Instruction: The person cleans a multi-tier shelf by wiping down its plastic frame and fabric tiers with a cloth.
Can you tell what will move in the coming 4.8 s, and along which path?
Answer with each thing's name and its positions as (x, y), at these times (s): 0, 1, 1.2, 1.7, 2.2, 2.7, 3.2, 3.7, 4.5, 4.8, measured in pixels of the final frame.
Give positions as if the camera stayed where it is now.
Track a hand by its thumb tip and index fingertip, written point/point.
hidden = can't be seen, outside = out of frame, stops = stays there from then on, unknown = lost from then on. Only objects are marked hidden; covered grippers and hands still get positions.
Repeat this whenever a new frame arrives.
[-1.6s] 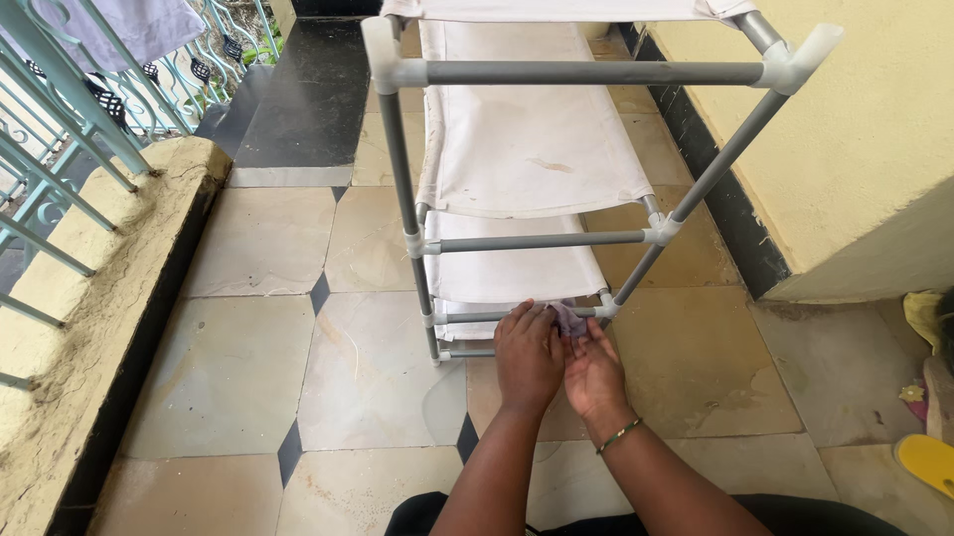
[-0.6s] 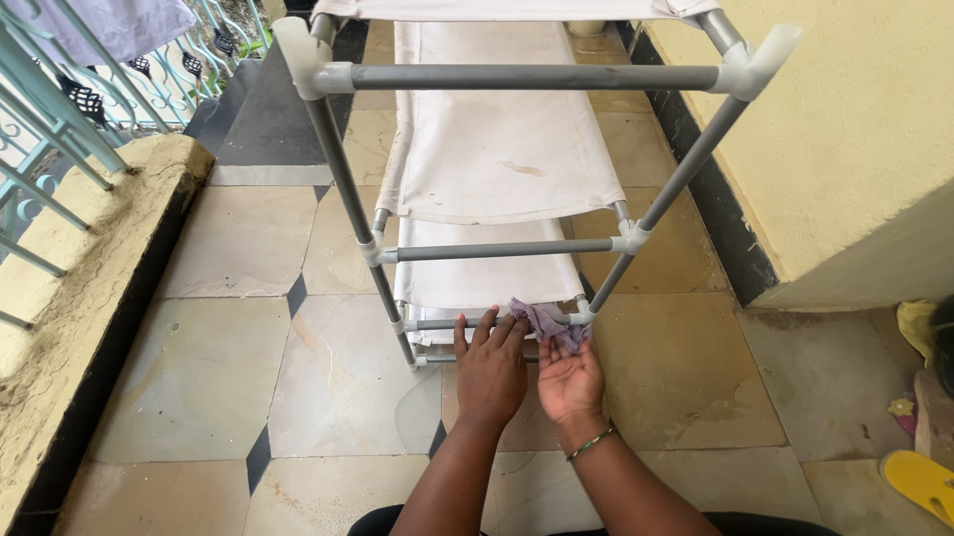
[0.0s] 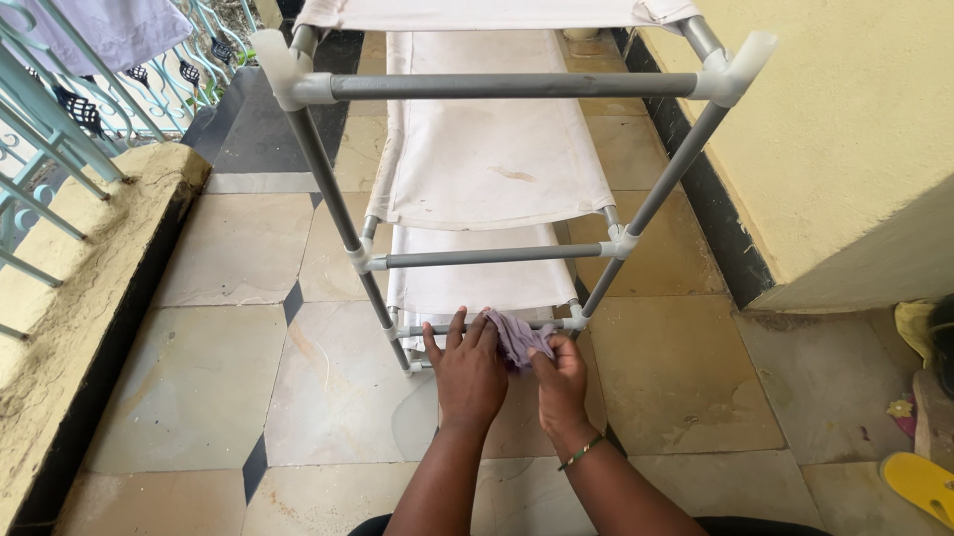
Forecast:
purple cleaning cloth: (519, 338) (545, 337) (546, 344) (554, 355) (556, 342) (566, 340) (509, 327) (509, 351) (552, 321) (571, 325)
left hand: (491, 352)/(490, 323) (534, 357)/(530, 327) (532, 362)/(540, 350) (482, 345)/(486, 343) (511, 353)/(512, 323) (522, 360)/(510, 316) (504, 354)/(479, 315) (496, 357)/(480, 316) (509, 367)/(494, 324) (512, 370)/(502, 323)
right hand: (533, 351)/(541, 344) (543, 354)/(547, 343) (556, 338)/(550, 329) (567, 329)/(561, 328) (562, 331)/(555, 318) (580, 334)/(580, 326) (511, 353)/(513, 334) (519, 371)/(512, 353) (581, 313)/(582, 309) (605, 316)/(612, 311)

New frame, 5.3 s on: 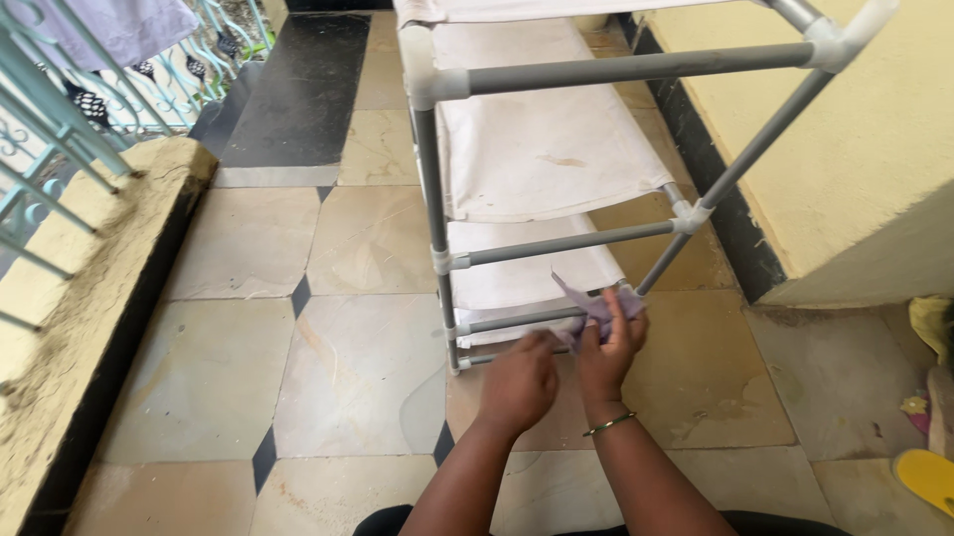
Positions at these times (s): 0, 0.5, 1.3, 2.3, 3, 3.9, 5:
purple cleaning cloth: (596, 310) (507, 339) (464, 366) (490, 369) (504, 364) (542, 373) (548, 356)
left hand: (547, 367)/(556, 347) (443, 370)/(443, 364) (460, 377)/(451, 366) (448, 378)/(450, 370) (472, 388)/(466, 390) (494, 343)/(493, 336) (521, 379)/(527, 344)
right hand: (596, 322)/(606, 294) (524, 332)/(534, 308) (469, 372)/(463, 358) (517, 372)/(507, 349) (530, 363)/(521, 344) (569, 372)/(570, 368) (572, 376)/(576, 339)

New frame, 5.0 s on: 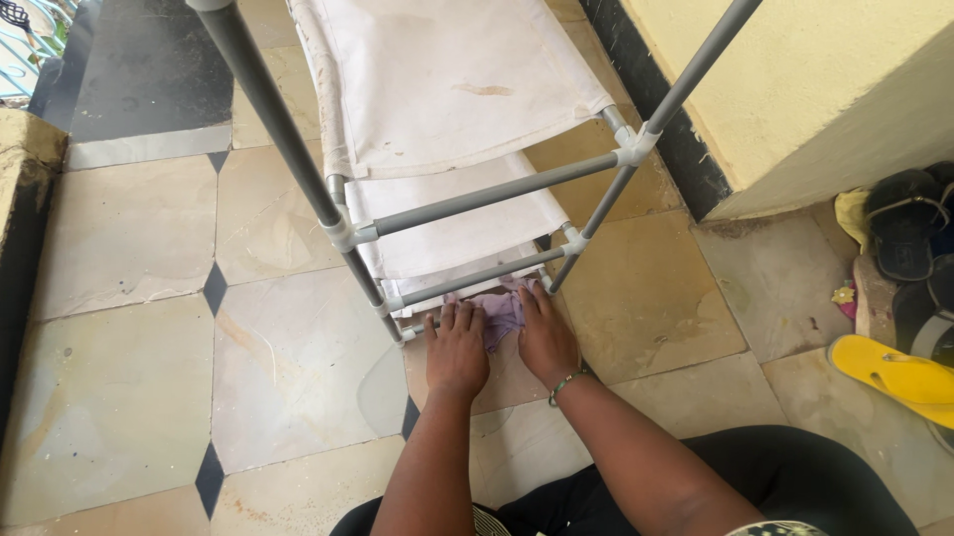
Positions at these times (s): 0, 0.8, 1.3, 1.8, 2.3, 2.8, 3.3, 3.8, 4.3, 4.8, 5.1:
purple cleaning cloth: (499, 313) (483, 307) (507, 321) (503, 321) (501, 320) (507, 313) (452, 323) (442, 326) (460, 298) (412, 315) (412, 316)
left hand: (474, 342)/(475, 304) (484, 339)/(475, 305) (474, 341)/(471, 302) (470, 341)/(472, 303) (476, 349)/(474, 344) (465, 344)/(466, 336) (469, 353)/(442, 327) (466, 368)/(452, 357) (400, 334)/(398, 332) (392, 308)/(382, 287) (393, 318)/(392, 298)
right hand: (526, 329)/(526, 290) (500, 337)/(493, 304) (524, 325)/(524, 324) (532, 314)/(536, 311) (513, 311)/(519, 294) (537, 297)/(531, 289) (472, 342)/(459, 323) (470, 344)/(461, 338) (490, 288)/(504, 286) (417, 313)/(404, 293) (433, 313)/(404, 289)

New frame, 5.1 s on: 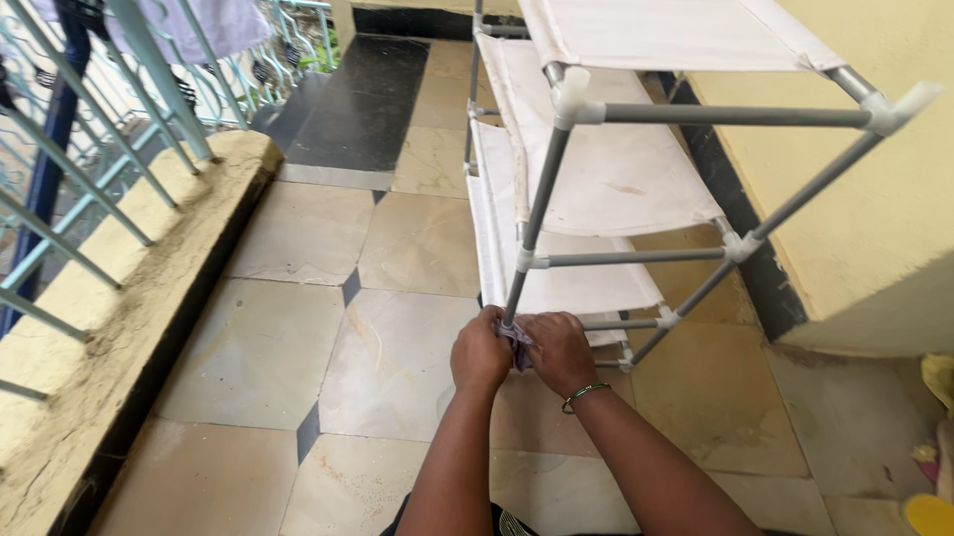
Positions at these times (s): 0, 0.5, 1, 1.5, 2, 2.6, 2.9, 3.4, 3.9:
purple cleaning cloth: (516, 341) (521, 335) (544, 362) (521, 342) (534, 348) (537, 373) (530, 352) (603, 329) (601, 327)
left hand: (501, 338)/(503, 323) (505, 335)/(506, 324) (516, 353)/(494, 333) (513, 344)/(497, 327) (507, 346)/(490, 315) (523, 355)/(504, 336) (526, 341)/(525, 336) (568, 359)/(580, 335) (568, 361)/(581, 328)
right hand: (533, 343)/(516, 318) (534, 337)/(521, 325) (570, 350)/(555, 337) (523, 348)/(525, 322) (556, 333)/(543, 325) (576, 335)/(563, 319) (544, 341)/(536, 326) (656, 345)/(658, 335) (650, 320)/(636, 313)

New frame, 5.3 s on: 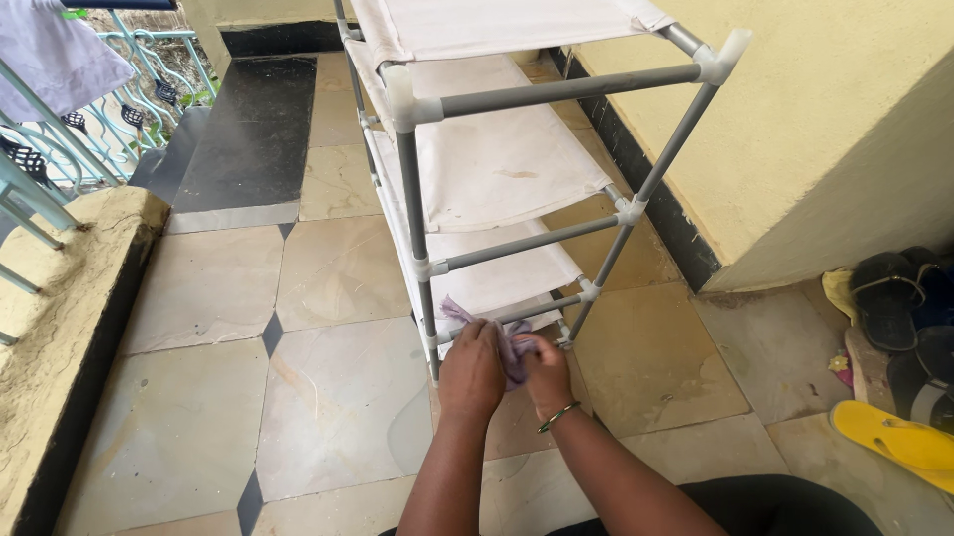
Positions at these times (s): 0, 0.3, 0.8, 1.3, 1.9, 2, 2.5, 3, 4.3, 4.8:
purple cleaning cloth: (507, 344) (527, 340) (514, 341) (468, 296) (447, 292) (452, 291) (434, 291) (499, 286) (540, 291) (572, 288)
left hand: (490, 351)/(493, 330) (496, 376)/(495, 358) (463, 359)/(471, 360) (426, 307)/(409, 288) (431, 322)/(431, 296) (432, 322)/(433, 300) (428, 302)/(420, 279) (452, 311)/(439, 298) (496, 330)/(499, 297) (502, 334)/(500, 293)
right hand: (524, 353)/(518, 337) (577, 311)/(572, 302) (546, 318)/(542, 314) (509, 298)/(501, 263) (462, 278)/(442, 255) (479, 276)/(451, 252) (453, 290)/(438, 266) (547, 263)/(546, 232) (564, 258)/(557, 230) (619, 264)/(626, 251)

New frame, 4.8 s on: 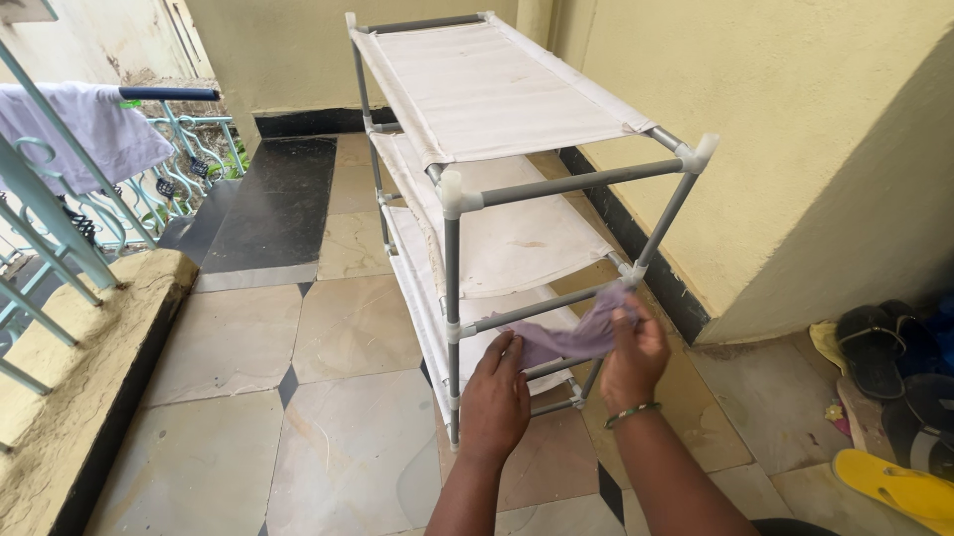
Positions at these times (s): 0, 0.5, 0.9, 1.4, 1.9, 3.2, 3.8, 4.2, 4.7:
purple cleaning cloth: (578, 333) (482, 321) (451, 356) (522, 373) (453, 352) (457, 373) (462, 390) (452, 333) (468, 385)
left hand: (517, 375)/(515, 337) (472, 358)/(466, 325) (425, 361)/(415, 338) (467, 373)/(478, 363) (421, 358)/(430, 343) (442, 379)/(441, 370) (446, 391)/(445, 381) (446, 348)/(441, 332) (453, 395)/(450, 396)
right hand: (620, 313)/(625, 300) (501, 354)/(487, 333) (464, 381)/(461, 356) (470, 362)/(464, 350) (459, 352)/(458, 337) (467, 375)/(462, 356) (470, 402)/(462, 382) (471, 345)/(467, 335) (480, 410)/(473, 393)

